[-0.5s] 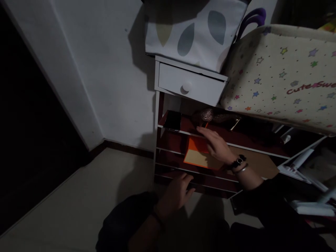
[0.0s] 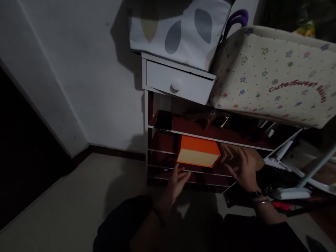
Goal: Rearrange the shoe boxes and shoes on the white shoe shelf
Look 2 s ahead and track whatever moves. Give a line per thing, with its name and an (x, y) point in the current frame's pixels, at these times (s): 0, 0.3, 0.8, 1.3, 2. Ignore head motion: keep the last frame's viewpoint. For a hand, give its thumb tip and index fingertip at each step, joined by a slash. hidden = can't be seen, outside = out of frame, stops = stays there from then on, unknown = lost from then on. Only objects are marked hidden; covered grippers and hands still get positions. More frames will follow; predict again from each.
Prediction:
brown cardboard shoe box: (242, 157) (244, 160) (255, 181) (269, 204) (239, 163)
orange shoe box: (198, 152) (199, 152) (185, 152) stops
left hand: (188, 171)/(182, 163) (178, 158)/(181, 154) (160, 155)/(161, 153) (166, 158)/(167, 156) (165, 160)/(165, 158)
right hand: (227, 162)/(237, 147) (221, 162)/(217, 152) (255, 214)/(251, 206) outside/(305, 228) (252, 180)/(246, 179)

